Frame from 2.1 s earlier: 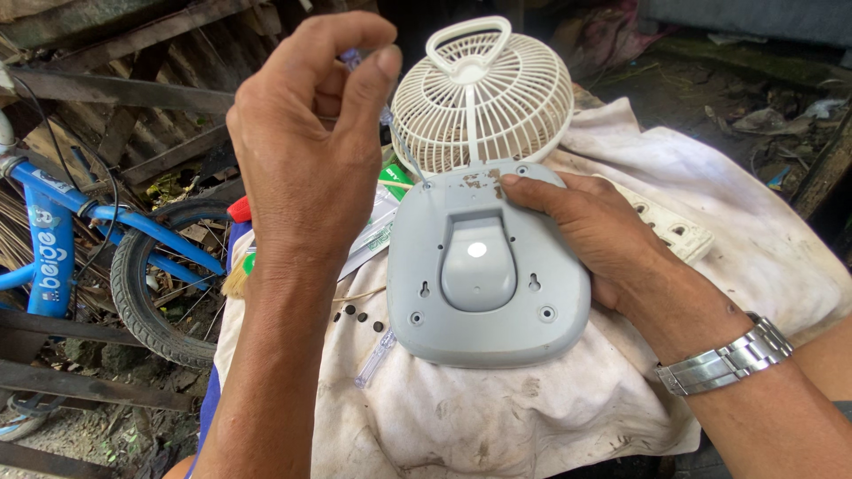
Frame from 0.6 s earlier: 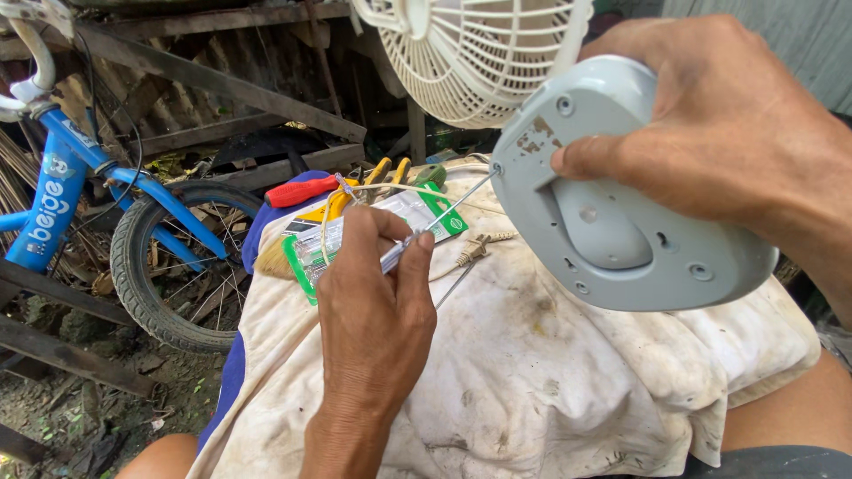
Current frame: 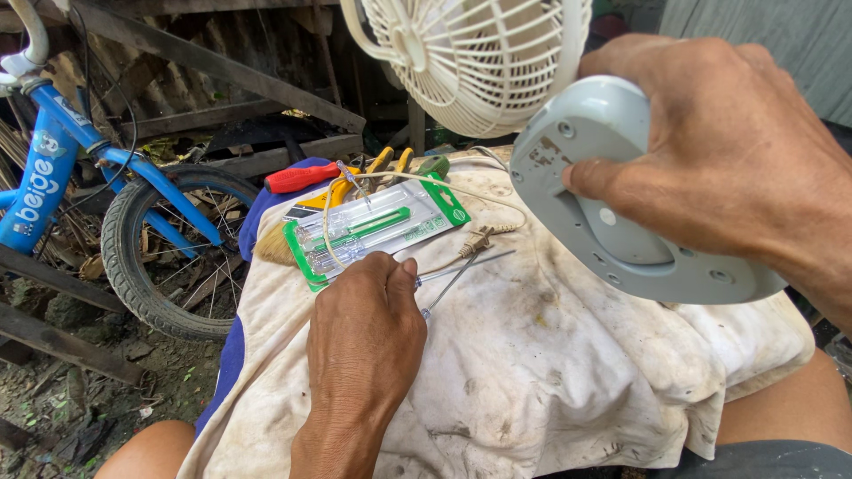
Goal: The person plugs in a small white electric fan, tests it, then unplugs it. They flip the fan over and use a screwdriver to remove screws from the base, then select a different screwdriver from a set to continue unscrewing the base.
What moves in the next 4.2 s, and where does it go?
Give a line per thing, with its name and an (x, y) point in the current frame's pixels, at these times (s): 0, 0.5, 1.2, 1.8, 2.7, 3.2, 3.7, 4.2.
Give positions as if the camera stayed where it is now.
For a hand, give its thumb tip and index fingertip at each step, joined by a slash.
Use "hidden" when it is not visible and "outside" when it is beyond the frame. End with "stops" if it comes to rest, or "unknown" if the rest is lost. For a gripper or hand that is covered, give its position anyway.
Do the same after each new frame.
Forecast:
small white electric fan: (546, 133) (467, 147) (561, 122) (593, 136) stops
screwdriver with clear bluish handle: (434, 274) (427, 279) (408, 256) (519, 97) (595, 81) (612, 59) (628, 59) (621, 63)
left hand: (406, 262)/(399, 287) (407, 263)/(393, 288) (387, 240)/(383, 259) (494, 87)/(489, 83) (580, 48)/(574, 58) (599, 32)/outside (596, 49)/(618, 24) (623, 19)/(605, 9)
right hand: (586, 182)/(587, 89) (574, 237)/(526, 166) (601, 163)/(602, 88) (624, 162)/(629, 132) (616, 170)/(627, 135) stops

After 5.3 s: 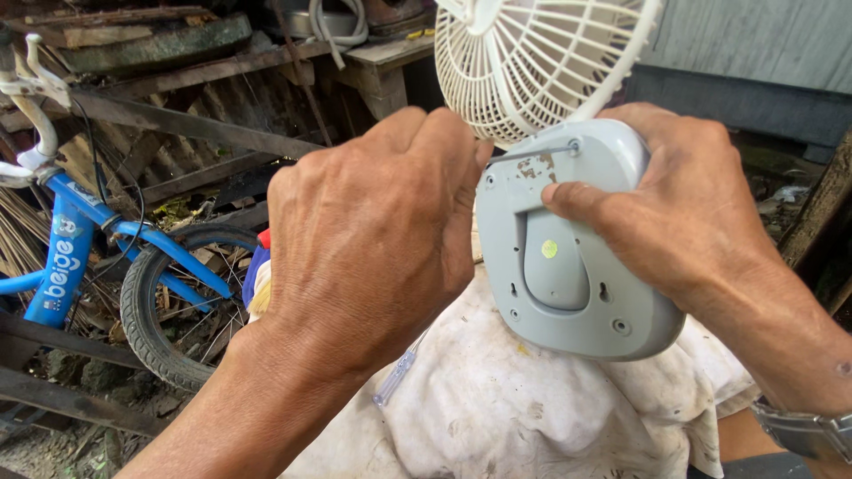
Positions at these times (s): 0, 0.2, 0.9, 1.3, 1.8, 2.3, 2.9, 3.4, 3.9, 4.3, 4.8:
screwdriver with clear bluish handle: (493, 160) (482, 162) (493, 156) (490, 161) (493, 167) (470, 168) (473, 168) (488, 170) (484, 166) (482, 173) (462, 179)
left hand: (484, 157)/(445, 175) (472, 149)/(426, 199) (476, 165)/(437, 169) (478, 150)/(434, 193) (481, 161)/(432, 201) (441, 158)/(413, 240) (474, 175)/(437, 175) (446, 181)/(447, 180) (464, 187)/(441, 187) (473, 189)/(432, 206) (443, 169)/(405, 242)
right hand: (561, 198)/(583, 149) (562, 199)/(589, 151) (564, 200)/(585, 140) (562, 199)/(587, 143) (561, 202)/(583, 142) (556, 205)/(579, 145) (555, 204)/(578, 147) (552, 201)/(569, 146) (554, 202)/(572, 143) (554, 201)/(572, 142) (546, 200)/(563, 145)

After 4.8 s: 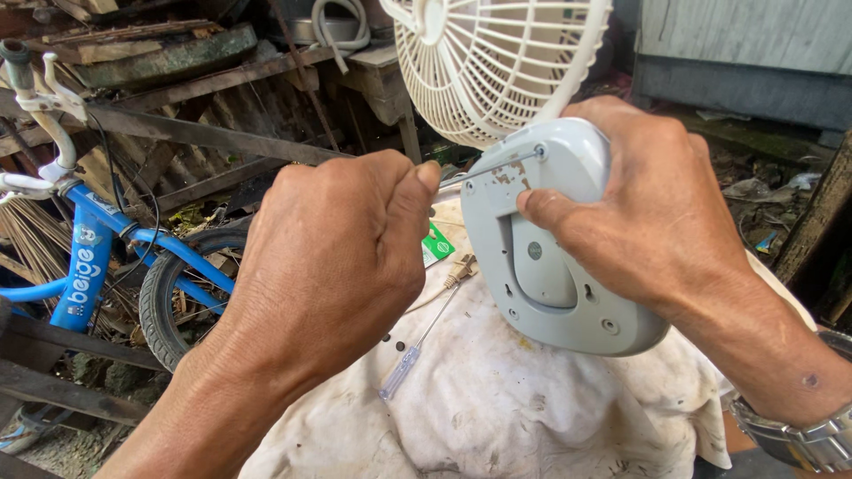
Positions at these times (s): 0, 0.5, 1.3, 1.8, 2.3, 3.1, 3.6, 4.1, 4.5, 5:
small white electric fan: (513, 169) (517, 150) (516, 151) (516, 150) (516, 149) (512, 151) (509, 150) stops
screwdriver with clear bluish handle: (446, 184) (444, 191) (443, 195) (453, 189) (446, 189) (439, 193) (431, 203) (443, 194) (443, 195) (424, 200)
left hand: (427, 175)/(394, 248) (438, 206)/(407, 211) (444, 213)/(412, 203) (438, 185)/(400, 237) (441, 201)/(410, 209) (438, 202)/(404, 212) (444, 207)/(400, 195) (428, 187)/(390, 225) (430, 201)/(391, 231) (425, 207)/(391, 217)
right hand: (535, 200)/(550, 145) (533, 194)/(548, 131) (534, 196)/(551, 130) (534, 195)/(552, 129) (534, 195)/(556, 129) (532, 194)/(552, 132) stops

